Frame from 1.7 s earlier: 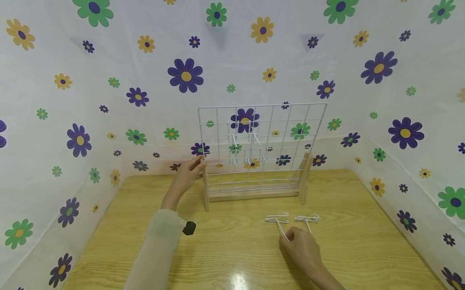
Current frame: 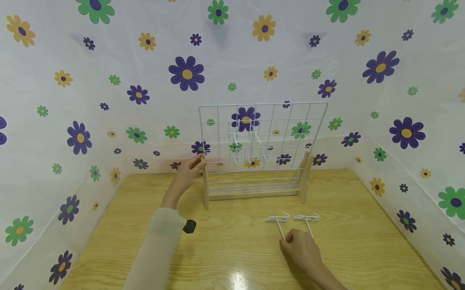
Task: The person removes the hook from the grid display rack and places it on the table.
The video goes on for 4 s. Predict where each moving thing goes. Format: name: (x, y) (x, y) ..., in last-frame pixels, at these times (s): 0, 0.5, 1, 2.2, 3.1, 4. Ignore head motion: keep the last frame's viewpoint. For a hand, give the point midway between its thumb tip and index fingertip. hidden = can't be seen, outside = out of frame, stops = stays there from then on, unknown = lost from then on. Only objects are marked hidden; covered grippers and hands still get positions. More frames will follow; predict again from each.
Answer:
right hand: (283, 240) (283, 239) (288, 210) (271, 150) (255, 141) (259, 132)

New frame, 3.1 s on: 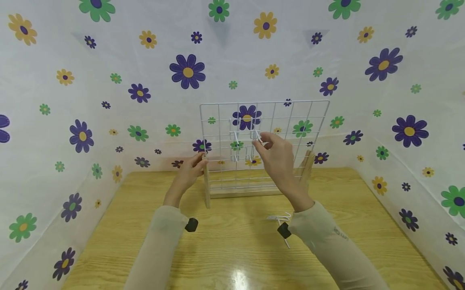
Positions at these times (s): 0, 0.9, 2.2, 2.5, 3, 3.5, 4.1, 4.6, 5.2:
long white wire hook: (259, 136) (258, 129) (271, 154) (274, 171) (275, 194) (269, 211) (255, 218) (253, 222) (252, 222)
right hand: (256, 139) (260, 130) (279, 157) (281, 174) (279, 196) (272, 212) (257, 217) (254, 219) (254, 223)

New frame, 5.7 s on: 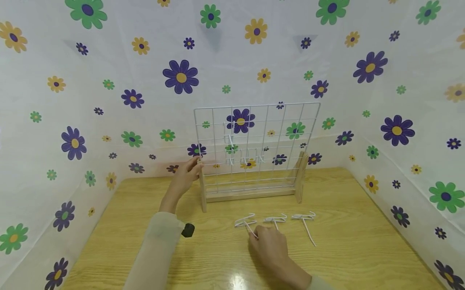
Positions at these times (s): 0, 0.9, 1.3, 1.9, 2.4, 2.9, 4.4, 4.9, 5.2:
long white wire hook: (230, 139) (230, 139) (230, 139) (230, 139) (230, 139) (230, 139) (236, 135) (240, 130) (243, 130)
right hand: (255, 235) (252, 243) (251, 242) (250, 233) (248, 201) (242, 164) (239, 137) (243, 133) (247, 134)

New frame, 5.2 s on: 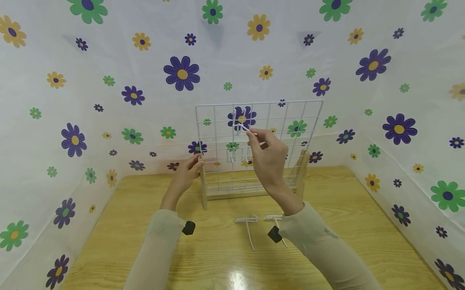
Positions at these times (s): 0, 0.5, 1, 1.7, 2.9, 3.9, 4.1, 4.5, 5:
long white wire hook: (245, 128) (252, 137) (260, 157) (263, 177) (245, 203) (223, 220) (220, 222) (217, 225) (217, 225)
right hand: (249, 132) (260, 144) (268, 164) (268, 182) (251, 209) (226, 223) (222, 225) (219, 226) (219, 228)

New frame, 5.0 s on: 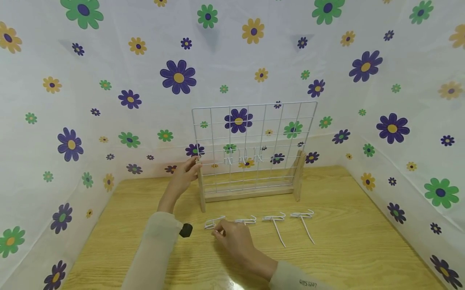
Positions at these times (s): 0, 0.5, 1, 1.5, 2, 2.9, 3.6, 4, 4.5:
right hand: (217, 229) (219, 237) (220, 245) (223, 250) (222, 254) (221, 256) (232, 216) (254, 182) (264, 164)

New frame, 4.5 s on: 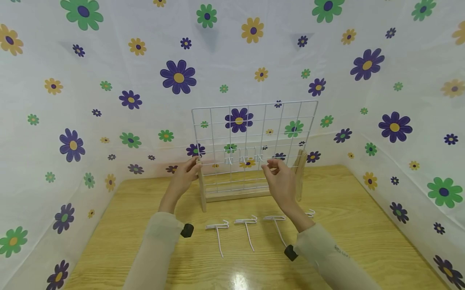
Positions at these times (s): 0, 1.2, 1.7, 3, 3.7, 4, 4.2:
short white wire hook: (259, 156) (263, 152) (267, 148) (303, 164) (313, 188) (310, 199) (309, 203)
right hand: (265, 163) (267, 154) (272, 149) (307, 167) (317, 192) (315, 202) (313, 205)

